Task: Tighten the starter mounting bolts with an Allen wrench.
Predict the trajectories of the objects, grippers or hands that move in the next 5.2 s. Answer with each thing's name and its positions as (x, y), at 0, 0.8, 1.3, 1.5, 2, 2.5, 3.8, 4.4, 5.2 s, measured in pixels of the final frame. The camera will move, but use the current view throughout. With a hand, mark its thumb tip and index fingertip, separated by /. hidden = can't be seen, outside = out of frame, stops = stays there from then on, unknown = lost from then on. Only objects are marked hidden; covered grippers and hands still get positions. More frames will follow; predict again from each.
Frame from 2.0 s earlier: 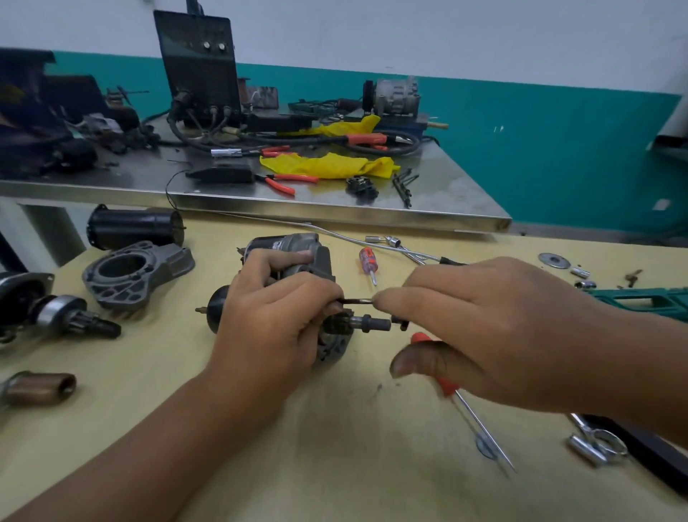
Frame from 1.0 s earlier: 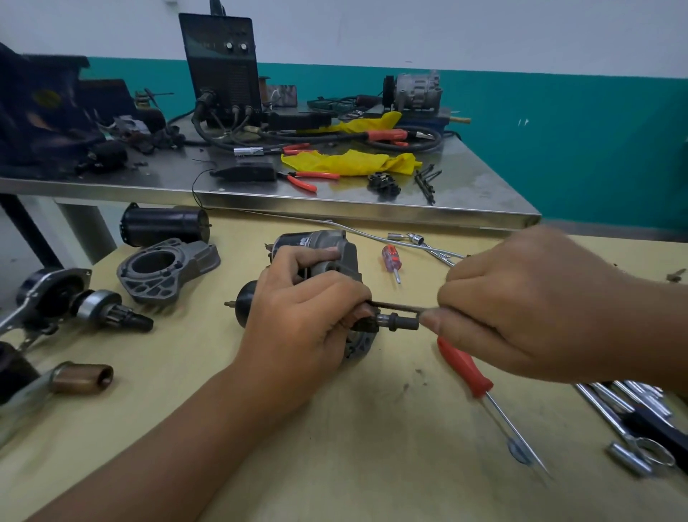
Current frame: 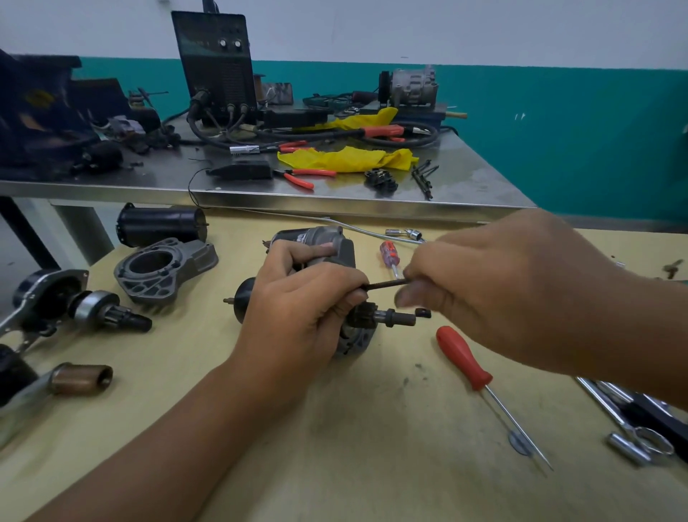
grey and black starter motor: (317, 291) (321, 297) (313, 316) (319, 341) (309, 353) hidden hidden (310, 350) (306, 352)
black Allen wrench: (393, 283) (419, 301) (418, 335) (418, 350) (417, 388) hidden hidden (382, 355) (387, 367)
left hand: (353, 280)/(357, 284) (334, 390)/(328, 242) (315, 362)/(347, 266) (327, 383)/(346, 270) (362, 398)/(301, 293) unknown
right hand: (394, 298)/(430, 293) (444, 296)/(422, 299) unknown

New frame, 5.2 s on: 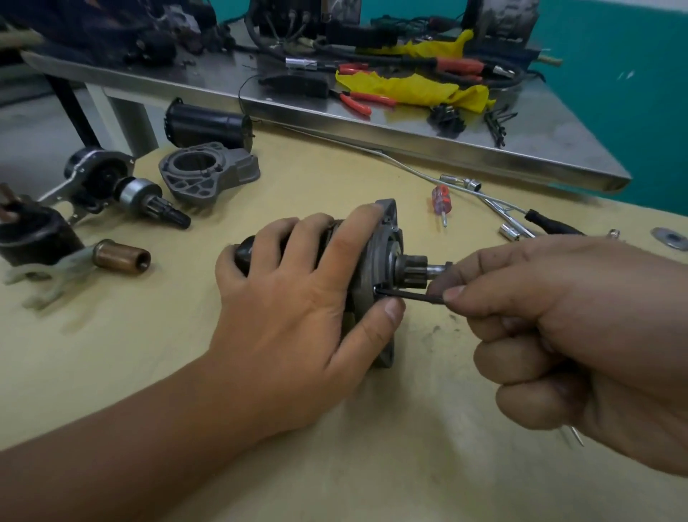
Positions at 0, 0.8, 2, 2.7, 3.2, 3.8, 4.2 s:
grey and black starter motor: (344, 269) (349, 263) (342, 265) (333, 261) stops
black Allen wrench: (432, 298) (448, 302) (446, 280) (406, 273) (395, 274) (402, 271) (390, 275)
left hand: (395, 294)/(375, 205) (387, 293)/(397, 280) (382, 304)/(349, 198) (388, 293)/(352, 206) (396, 289)/(349, 211) (399, 286)/(350, 213) (403, 284)/(353, 212)
right hand: (435, 300)/(431, 296) (429, 316)/(432, 308) (501, 245)/(478, 270) (428, 253)/(459, 267) (441, 237)/(454, 271) (446, 268)/(443, 274) (445, 259)/(433, 265)

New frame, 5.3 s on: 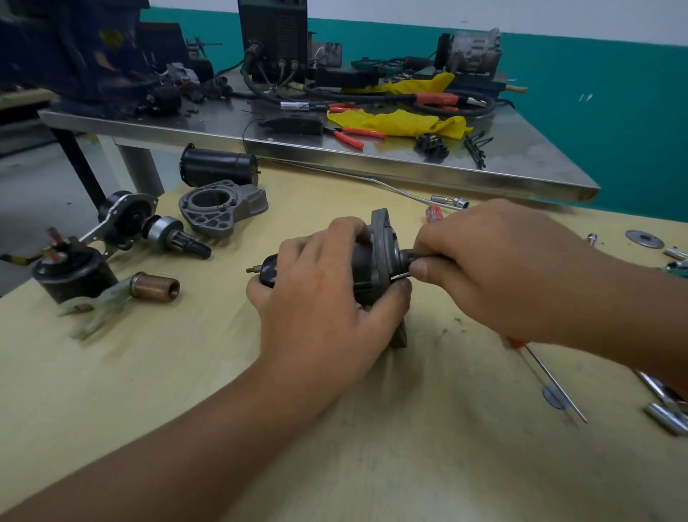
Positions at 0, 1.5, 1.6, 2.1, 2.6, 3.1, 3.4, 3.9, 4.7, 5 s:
black Allen wrench: (404, 276) (409, 270) (408, 269) (404, 268) (415, 267) (419, 263) (409, 265) (406, 267) (407, 273) (425, 265)
left hand: (411, 278)/(370, 232) (412, 278)/(370, 229) (413, 276)/(370, 230) (411, 277)/(367, 231) (407, 276)/(366, 229) (409, 276)/(365, 228) (407, 276)/(364, 227) (405, 273)/(374, 225) (403, 272)/(398, 233) (406, 272)/(408, 261)
right hand: (407, 258)/(418, 269) (423, 256)/(437, 252) (427, 253)/(445, 252) (428, 236)/(444, 242) (431, 260)/(434, 254) (424, 263)/(432, 250) (436, 243)/(441, 251) (419, 254)/(440, 253) (404, 264)/(423, 268) (424, 252)/(428, 242)

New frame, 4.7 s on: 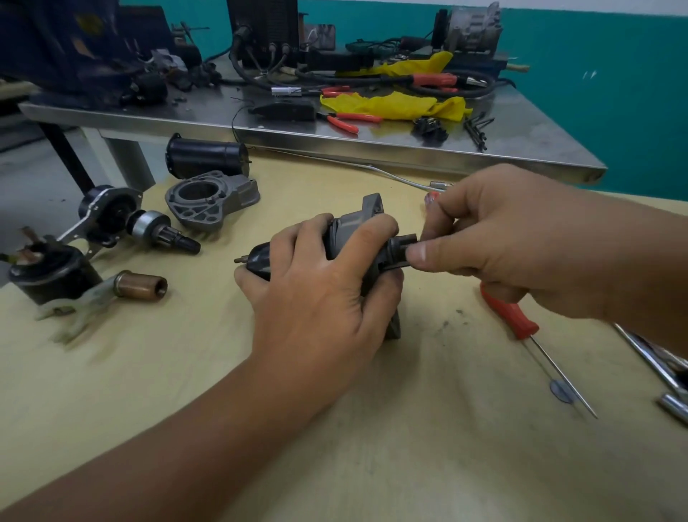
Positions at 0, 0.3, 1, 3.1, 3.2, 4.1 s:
grey and black starter motor: (339, 256) (340, 257) (352, 262) (344, 265) (350, 271) (326, 227)
black Allen wrench: (404, 265) (423, 257) (431, 264) hidden (608, 335) (593, 348)
left hand: (400, 264)/(393, 222) (403, 264)/(405, 251) (363, 267)/(374, 248) (365, 251)/(363, 214) (363, 301)/(369, 203) (331, 284)/(327, 210)
right hand: (401, 255)/(421, 260) (421, 242)/(426, 231) (469, 278)/(457, 239) unknown

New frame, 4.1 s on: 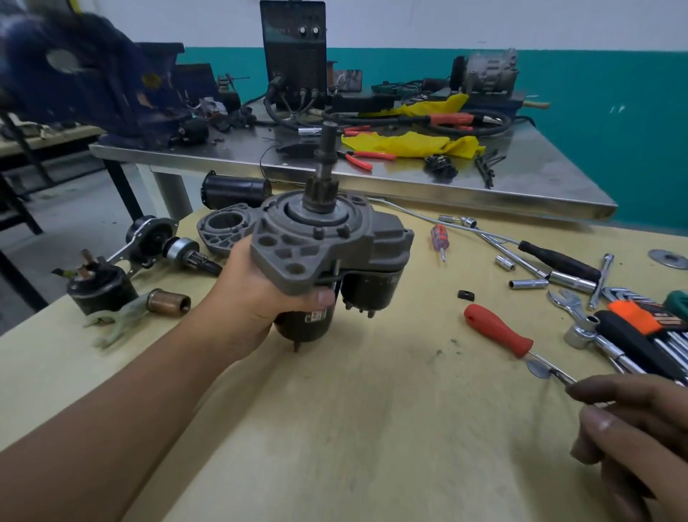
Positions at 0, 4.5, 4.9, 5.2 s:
grey and black starter motor: (325, 258) (348, 270) (357, 266) (360, 264)
black Allen wrench: (570, 382) (392, 220) (399, 207) (407, 198)
left hand: (326, 308)/(327, 243) (353, 287)/(331, 239) (358, 278)/(337, 229) (363, 277)/(342, 227)
right hand: (587, 412)/(566, 391) (368, 169)/(392, 164) (408, 147)/(405, 177) (411, 180)/(408, 189)

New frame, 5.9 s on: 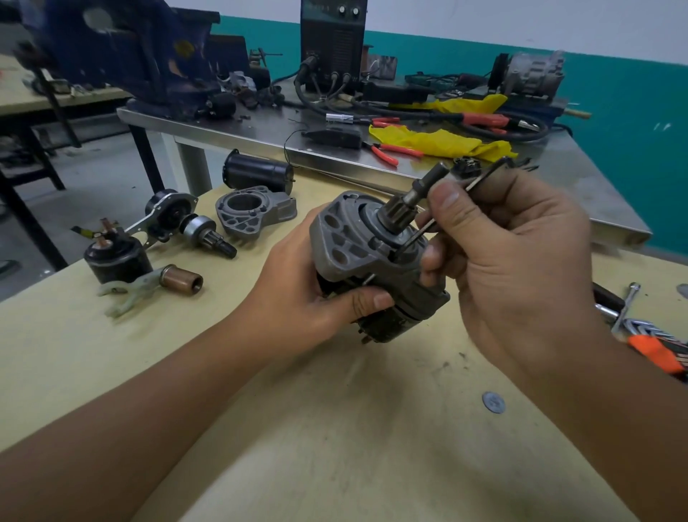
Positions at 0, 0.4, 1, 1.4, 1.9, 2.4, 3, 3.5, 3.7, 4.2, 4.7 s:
black Allen wrench: (439, 217) (463, 207) (470, 205) (454, 227) (460, 207) (453, 207) (450, 204) (458, 211) (448, 204) (452, 209) (452, 201)
left hand: (387, 280)/(366, 229) (371, 282)/(357, 224) (374, 276)/(355, 216) (374, 276)/(354, 221) (376, 274)/(357, 219) (374, 276)/(358, 222) (375, 283)/(360, 219) (373, 287)/(358, 220) (375, 284)/(359, 221) (374, 283)/(357, 220) (379, 284)/(365, 215)
right hand: (440, 190)/(446, 203) (441, 212)/(433, 207) (451, 192)/(468, 152) (525, 164)/(459, 187) (509, 154)/(471, 145) (476, 156)/(509, 195) (517, 151)/(475, 164) (479, 146)/(470, 153) (499, 136)/(470, 155) (470, 149)/(494, 185) (502, 148)/(469, 165)

